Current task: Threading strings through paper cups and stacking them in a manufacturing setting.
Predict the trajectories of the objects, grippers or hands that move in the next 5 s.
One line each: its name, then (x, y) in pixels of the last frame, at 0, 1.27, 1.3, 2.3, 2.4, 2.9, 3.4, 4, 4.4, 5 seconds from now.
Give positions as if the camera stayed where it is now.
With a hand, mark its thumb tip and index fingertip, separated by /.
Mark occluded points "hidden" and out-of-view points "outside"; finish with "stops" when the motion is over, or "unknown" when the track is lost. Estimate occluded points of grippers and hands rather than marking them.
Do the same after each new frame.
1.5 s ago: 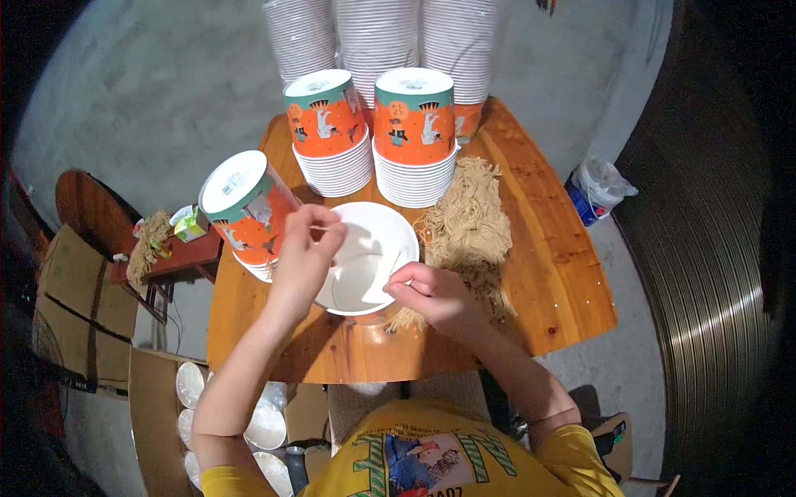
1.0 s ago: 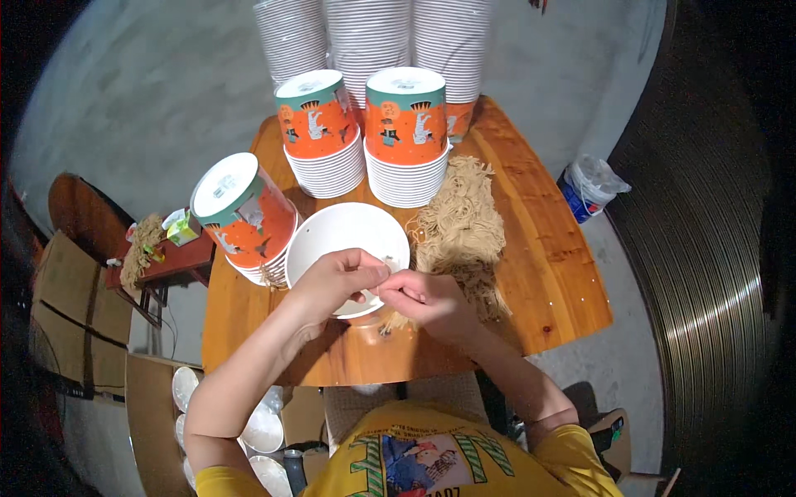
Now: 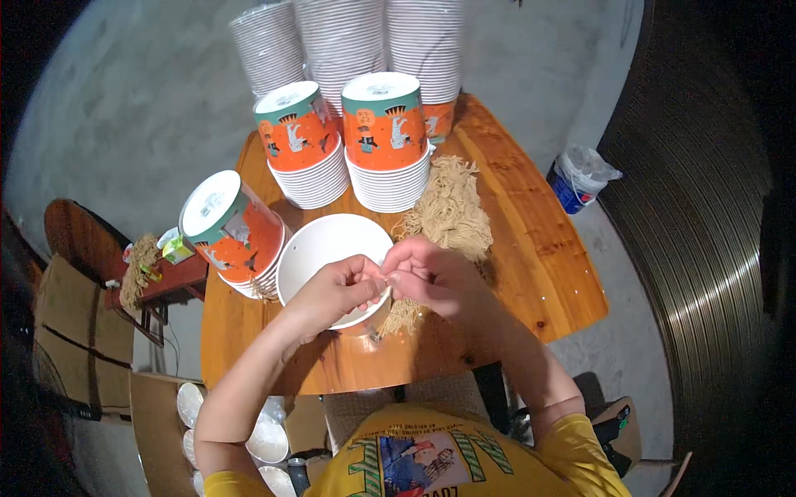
left hand: (385, 285)/(383, 287) (387, 279)/(388, 290) (388, 279)/(389, 290) (377, 286)/(379, 271) (378, 287)/(381, 269) (375, 290)/(383, 270) (380, 294)/(377, 285) (374, 290)/(369, 284) (375, 288)/(371, 284) (379, 287)/(376, 271)
right hand: (394, 277)/(387, 269) (400, 296)/(408, 295) (400, 299)/(408, 299) (416, 282)/(413, 254) (408, 280)/(402, 262) (396, 285)/(397, 283) (399, 289)/(401, 283) (398, 296)/(414, 296) (396, 297)/(407, 293) (394, 288)/(402, 285)

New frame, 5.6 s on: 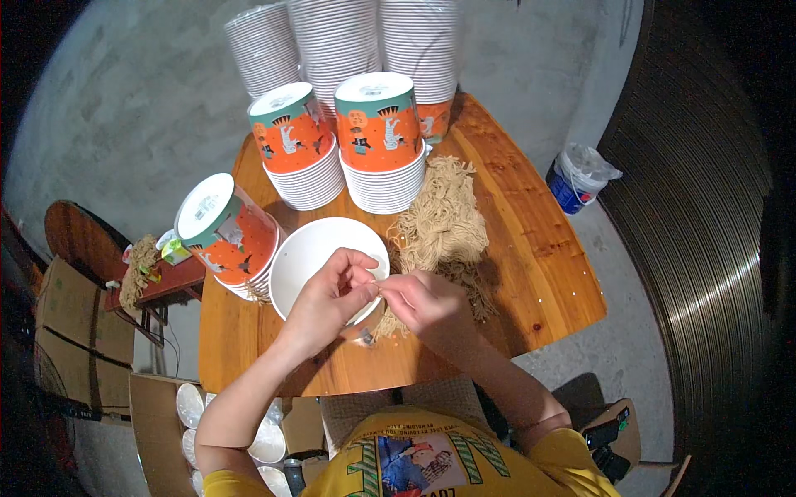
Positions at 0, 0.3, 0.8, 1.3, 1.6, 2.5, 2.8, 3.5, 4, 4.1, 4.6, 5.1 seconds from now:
piece of tan twine: (378, 286) (381, 288) (381, 298) (382, 305) (383, 303) (376, 307) (381, 304) (387, 317) (389, 325) (392, 329) (385, 329) (380, 326)
left hand: (375, 291)/(373, 269) (377, 300)/(380, 269) (367, 292)/(367, 288) (374, 293)/(370, 289) (378, 294)/(373, 287) (375, 302)/(375, 296) (374, 297)/(369, 293) (327, 343)/(326, 337) (381, 321)/(395, 320) (382, 321)/(393, 323) (376, 319)/(387, 321) (377, 334)/(386, 329)
right hand: (393, 295)/(393, 287) (390, 291)/(395, 283) (393, 306)/(397, 297) (390, 316)/(392, 314) (388, 317)/(391, 316) (387, 308)/(394, 296) (388, 312)/(397, 304) (390, 347)/(395, 334) (395, 354)/(398, 352) (394, 350)/(400, 347) (385, 343)/(395, 343) (392, 358)/(387, 356)

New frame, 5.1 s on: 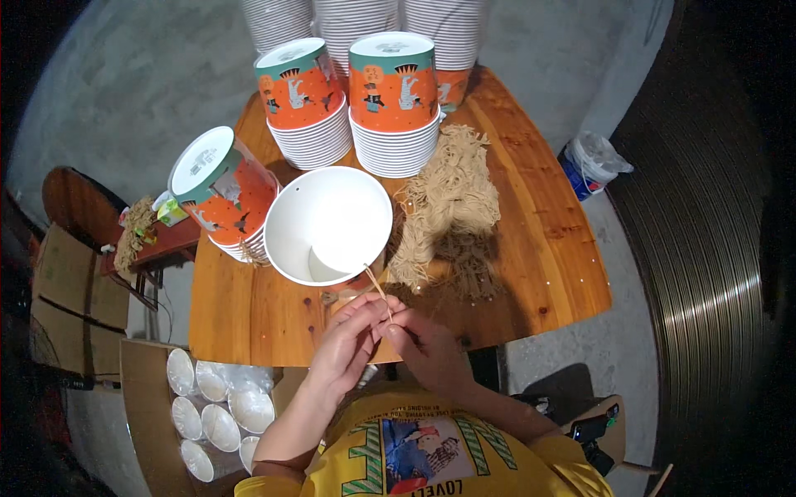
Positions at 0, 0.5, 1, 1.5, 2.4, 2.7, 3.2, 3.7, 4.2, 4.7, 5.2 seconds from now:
paper bucket with white interior: (328, 229) (326, 228) (324, 214) (317, 214) (316, 196) (318, 238) (309, 234) stops
piece of tan twine: (383, 296) (373, 304) (352, 308) (349, 313) (366, 287) (352, 222) (335, 249) (362, 233) (365, 238) (348, 273) (365, 246)
left hand: (379, 304)/(389, 300) (361, 283)/(375, 284) (326, 268)/(340, 262) (327, 269)/(338, 262) (374, 240)/(354, 220) (282, 245)/(269, 257) (390, 321)/(380, 280) (397, 304)/(403, 300) (388, 312)/(393, 308) (372, 352)/(377, 344) (414, 321)/(402, 311)
right hand: (394, 331)/(388, 329) (384, 344)/(384, 341) (375, 355)/(376, 349) (372, 358)/(376, 354) (492, 389)/(454, 382) (494, 209)/(478, 233) (398, 228)/(391, 253) (423, 239)/(416, 263) (406, 255)/(394, 287) (372, 282)/(365, 321) (434, 293)/(429, 282)

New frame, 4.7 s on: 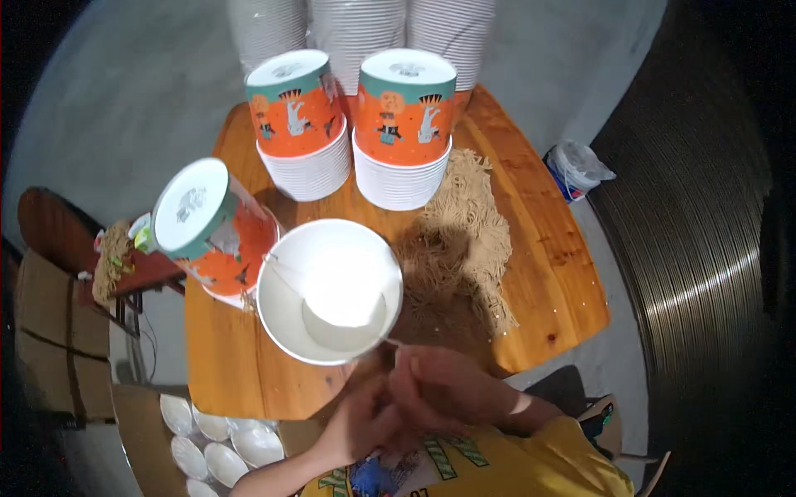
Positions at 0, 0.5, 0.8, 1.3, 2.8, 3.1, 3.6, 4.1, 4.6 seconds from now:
piece of tan twine: (383, 339) (390, 301) (398, 299) (396, 295) (371, 294) (375, 293) (381, 292) (374, 292) (370, 291)
left hand: (405, 406)/(407, 396) (446, 373)/(436, 367) (420, 364)/(407, 354) (415, 371)/(405, 359) (359, 347)/(359, 322) (381, 358)/(394, 325) (384, 363)/(396, 337) (368, 347)/(365, 325) (370, 343)/(373, 312)
right hand: (413, 350)/(405, 386) (460, 340)/(454, 328) (437, 358)/(431, 340) (425, 366)/(413, 346) (403, 344)/(411, 341) (397, 337)/(402, 337) (400, 346)/(400, 346) (389, 343)/(401, 338) (383, 327)/(391, 326)

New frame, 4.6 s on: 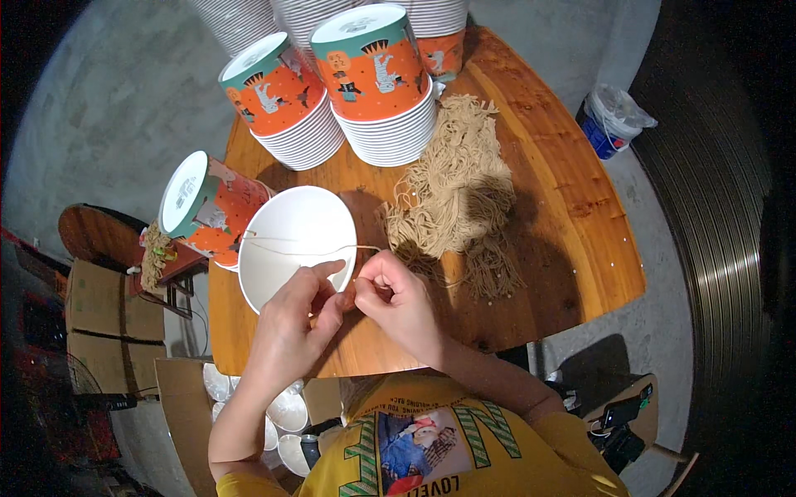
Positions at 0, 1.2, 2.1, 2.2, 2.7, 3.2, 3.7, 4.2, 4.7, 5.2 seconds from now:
paper bucket with white interior: (297, 253) (296, 252) (302, 247) (301, 247) (306, 245) (306, 245) (308, 245) (307, 244) (311, 243) (312, 238)
piece of tan twine: (341, 248) (337, 248) (288, 226) (287, 225) (330, 217) (311, 227) (294, 232) (291, 233) (292, 230) (300, 228)
left hand: (335, 301)/(338, 270) (324, 257)/(325, 253) (354, 252)/(359, 251) (360, 250)/(365, 248) (364, 255)/(372, 257) (365, 257)/(372, 258) (364, 254)/(372, 253) (359, 263)/(361, 247) (358, 270)/(357, 250) (354, 264)/(350, 256)
right hand: (357, 286)/(363, 284) (359, 268)/(365, 258) (365, 244)/(355, 236) (344, 237)/(335, 231) (388, 230)/(387, 217) (381, 258)/(383, 244) (360, 283)/(370, 272) (375, 267)/(379, 255) (374, 265)/(384, 255) (373, 268)/(381, 261)

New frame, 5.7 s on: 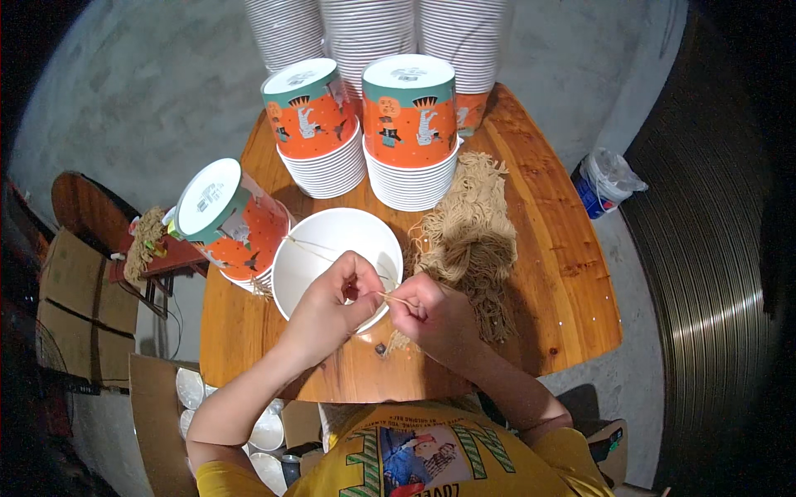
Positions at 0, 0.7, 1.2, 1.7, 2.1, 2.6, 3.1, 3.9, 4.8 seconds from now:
left hand: (377, 299)/(373, 289) (385, 300)/(380, 269) (385, 298)/(379, 268) (386, 300)/(378, 273) (386, 300)/(378, 275) (387, 306)/(385, 278) (385, 304)/(380, 291) (379, 297)/(381, 300) (383, 297)/(381, 302)
right hand: (392, 305)/(403, 300) (399, 295)/(410, 288) (400, 299)/(401, 293) (397, 290)/(397, 290) (400, 301)/(403, 297) (396, 294)/(399, 297) (396, 296)/(400, 297) (398, 297)/(400, 296) (408, 288)/(398, 296)

